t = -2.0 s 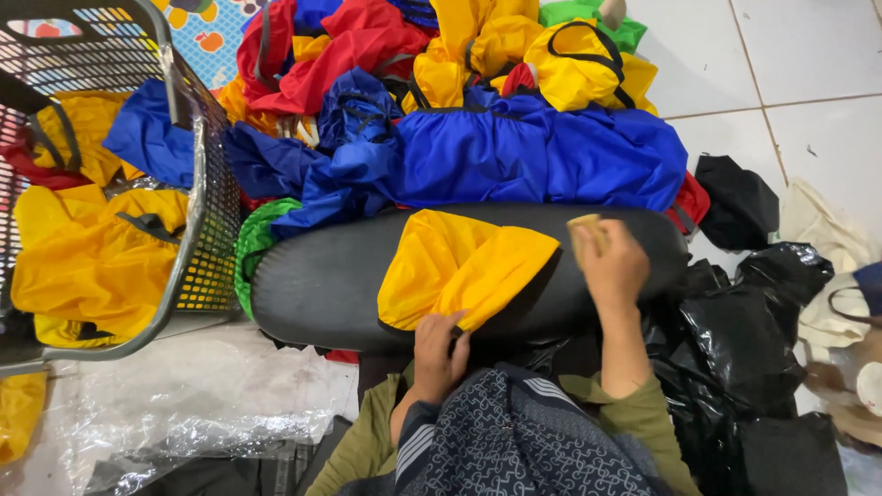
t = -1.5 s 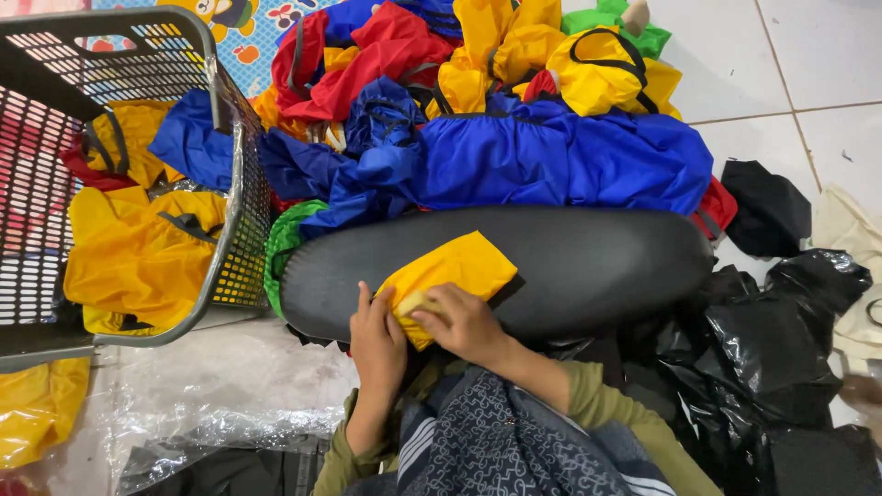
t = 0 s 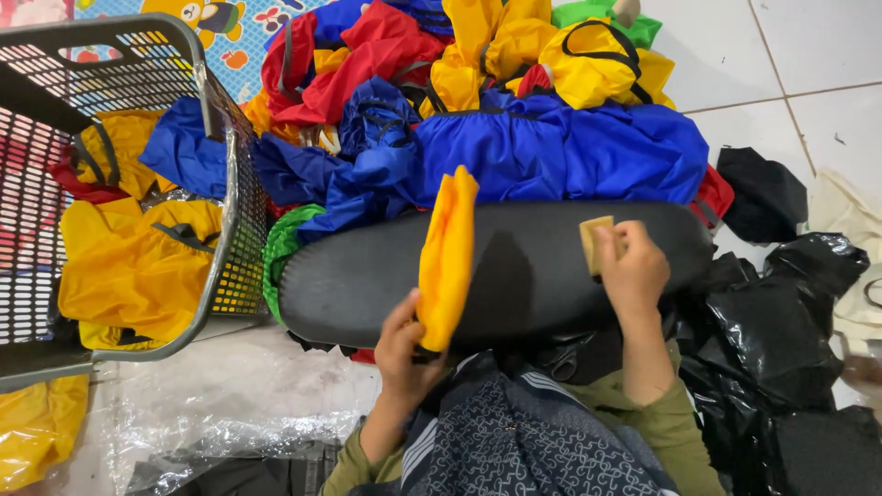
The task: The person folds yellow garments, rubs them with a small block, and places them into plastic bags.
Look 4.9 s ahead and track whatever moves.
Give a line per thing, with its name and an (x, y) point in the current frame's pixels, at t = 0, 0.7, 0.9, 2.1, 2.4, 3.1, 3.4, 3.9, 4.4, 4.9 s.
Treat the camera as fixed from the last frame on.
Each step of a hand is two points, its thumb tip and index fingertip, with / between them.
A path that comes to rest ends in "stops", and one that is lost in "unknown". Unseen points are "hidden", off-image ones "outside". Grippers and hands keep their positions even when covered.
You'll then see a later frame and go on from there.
yellow garment with dark strap: (446, 259) (507, 283) (518, 279) (513, 294) (506, 288) (495, 266) (504, 258) (504, 259) (508, 267) (545, 267)
small tan block: (597, 244) (512, 241) (477, 272) (535, 279) (654, 306) (605, 348) stops
clear plastic bag: hidden hidden hidden hidden hidden hidden hidden (250, 391) (201, 407) (379, 286)
left hand: (449, 322)/(433, 328) (520, 340)/(512, 341) (519, 340)/(514, 340) (517, 275)/(504, 249) (491, 267)/(477, 258) (493, 289)/(490, 272) (427, 319)/(427, 312) (295, 407)/(278, 400) (226, 394)/(219, 397) (427, 290)/(415, 273)
right hand: (592, 232)/(610, 239) (508, 247)/(526, 242) (464, 277)/(479, 264) (528, 285)/(544, 282) (652, 296)/(661, 316) (493, 317)/(504, 273) (517, 266)/(518, 252) (524, 267)/(515, 252) (526, 274)/(521, 256) (568, 271)/(558, 253)

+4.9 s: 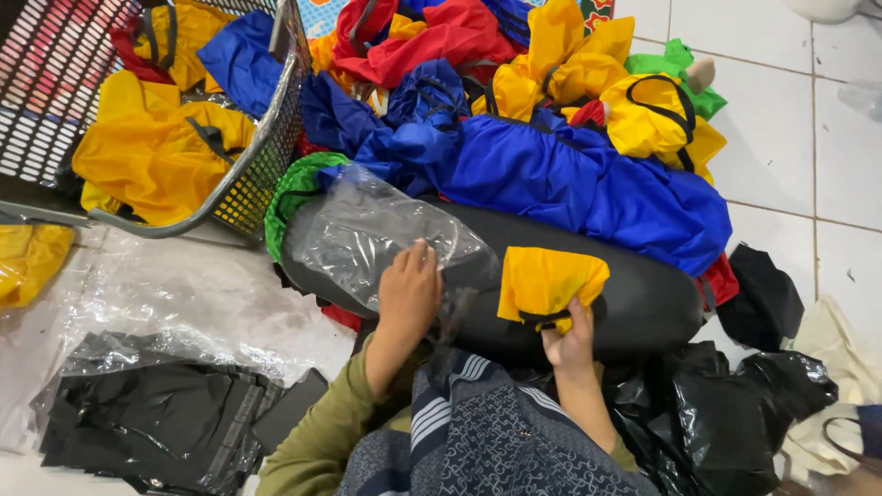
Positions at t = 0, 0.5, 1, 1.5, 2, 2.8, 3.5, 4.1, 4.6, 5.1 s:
yellow garment with dark strap: (551, 287) (510, 321) (496, 328) (464, 312) (459, 285) (423, 254) (481, 288) (505, 294) stops
clear plastic bag: (390, 248) (419, 257) (422, 258) (423, 261) (425, 260) (437, 272) (502, 265) (506, 318) (504, 323) (505, 280)
left hand: (435, 267)/(429, 248) (497, 290)/(485, 259) (499, 314)/(509, 278) (506, 331)/(518, 298) (501, 364)/(504, 298) (447, 326)/(454, 314) (456, 244)/(463, 237) (441, 363)/(461, 313) (475, 338)/(487, 320) (471, 299)/(472, 310)
right hand: (571, 297)/(568, 277) (519, 317)/(536, 295) (503, 316)/(510, 295) (486, 350)/(483, 338) (477, 344)/(476, 325) (559, 273)/(547, 254) (534, 319)/(545, 241) (555, 350)/(552, 336) (535, 346)/(527, 324) (539, 301)/(533, 307)

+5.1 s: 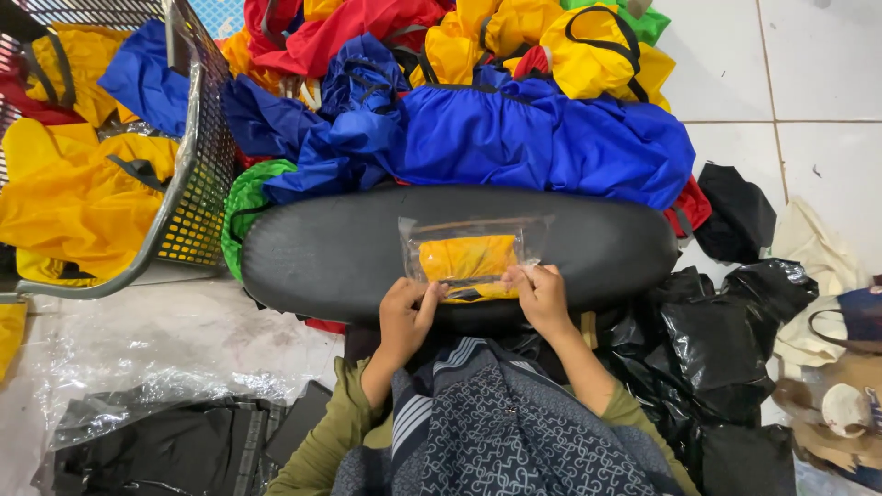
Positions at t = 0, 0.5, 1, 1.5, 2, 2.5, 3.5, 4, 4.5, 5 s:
yellow garment with dark strap: (469, 267) (467, 265) (466, 264) (470, 261) (472, 263) (477, 277) (479, 260) (474, 262) (494, 277) (498, 275)
clear plastic bag: (470, 258) (467, 244) (465, 244) (467, 239) (475, 242) (478, 294) (480, 263) (474, 262) (493, 280) (497, 278)
black plastic mailer bag: hidden hidden hidden hidden hidden hidden hidden hidden (169, 464) (183, 435)
left hand: (437, 286)/(441, 296) (490, 287)/(494, 257) (484, 284)/(490, 247) (479, 266)/(488, 238) (447, 253)/(396, 208) (437, 302)/(446, 304) (440, 281)/(450, 250) (389, 269)/(390, 247) (234, 435)/(199, 438) (138, 435)/(132, 437)
right hand: (509, 271)/(504, 277) (511, 265)/(507, 266) (490, 272)/(495, 235) (493, 261)/(498, 230) (500, 255)/(544, 198) (513, 308)/(499, 306) (459, 289)/(444, 265) (463, 279)/(454, 247) (480, 281)/(508, 244) (486, 275)/(513, 242)

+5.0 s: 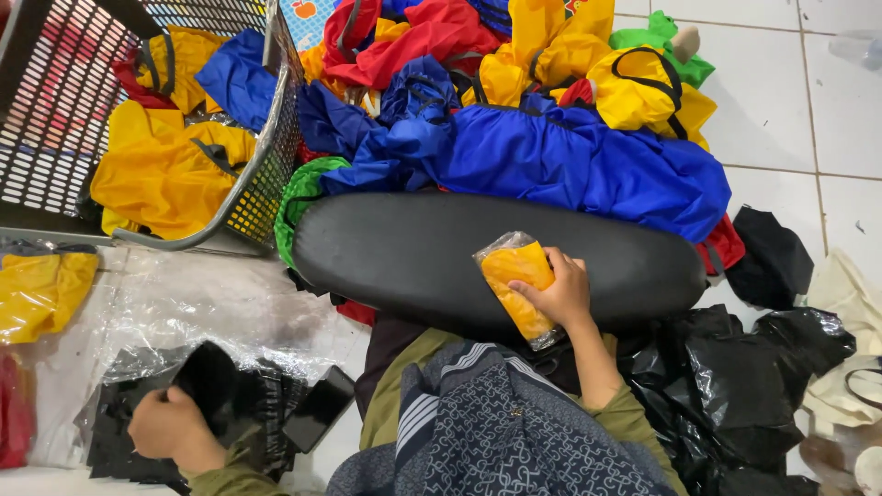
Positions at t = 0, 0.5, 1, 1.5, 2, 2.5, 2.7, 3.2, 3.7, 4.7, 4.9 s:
yellow garment with dark strap: (522, 287) (525, 290) (527, 320) (504, 315) (482, 304) hidden hidden hidden hidden hidden hidden
clear plastic bag: (521, 289) (523, 291) (527, 321) (503, 317) (482, 305) hidden hidden hidden hidden hidden hidden
black plastic mailer bag: (209, 400) (374, 256) (422, 248) (426, 246) (426, 241) (416, 239) (426, 241) (456, 265) (512, 283) (495, 264) (492, 265)
left hand: (173, 390)/(167, 392) (435, 255)/(422, 249) (482, 268)/(481, 254) (483, 279)/(485, 264) (474, 281)/(483, 266) (482, 282)/(482, 270) (440, 302)/(451, 273) (414, 286)/(427, 284) (455, 235)/(471, 227) (470, 297)/(476, 295) (466, 277)/(465, 282)
right hand: (511, 285)/(540, 257) (532, 280)/(549, 252) (527, 298)/(540, 277) (506, 343)/(509, 310) (482, 318)/(484, 312) (469, 314)/(463, 312) (471, 306)/(459, 297) (524, 264)/(517, 258) (529, 270)/(523, 249) (528, 307)/(519, 295) (531, 284)/(534, 298)

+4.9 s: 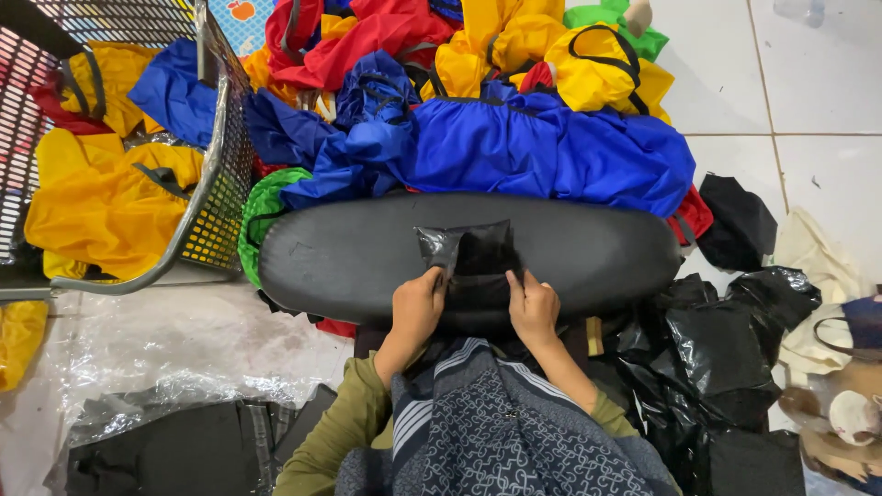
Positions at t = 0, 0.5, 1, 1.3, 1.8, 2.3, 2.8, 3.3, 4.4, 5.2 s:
black plastic mailer bag: (469, 262) (471, 261) (468, 252) (467, 253) (470, 254) (481, 246) (498, 256) (496, 258) (703, 325) hidden
left hand: (443, 278)/(442, 282) (476, 283)/(485, 248) (479, 279)/(480, 243) (479, 276)/(476, 238) (472, 266)/(462, 225) (397, 285)/(388, 223) (484, 283)/(489, 243) (483, 283)/(485, 241) (502, 332)/(484, 255) (260, 355)/(227, 358)
right hand: (509, 276)/(514, 290) (501, 275)/(521, 237) (467, 276)/(475, 237) (482, 266)/(481, 236) (474, 246)/(484, 215) (506, 267)/(501, 274) (476, 275)/(482, 236) (476, 271)/(479, 235) (692, 331)/(717, 325) (569, 311)/(597, 270)

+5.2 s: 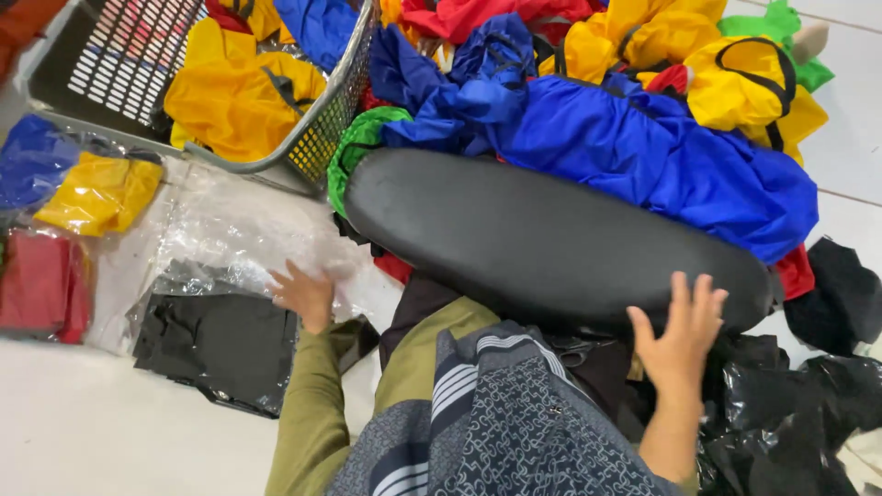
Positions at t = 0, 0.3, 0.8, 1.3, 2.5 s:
left hand: (321, 270)/(293, 264) (305, 282)/(294, 278) (478, 64)/(471, 42) (599, 41)/outside outside
right hand: (634, 313)/(680, 279) (579, 270)/(599, 244) (556, 172)/(568, 152) (561, 170)/(570, 161) (554, 183)/(561, 176)

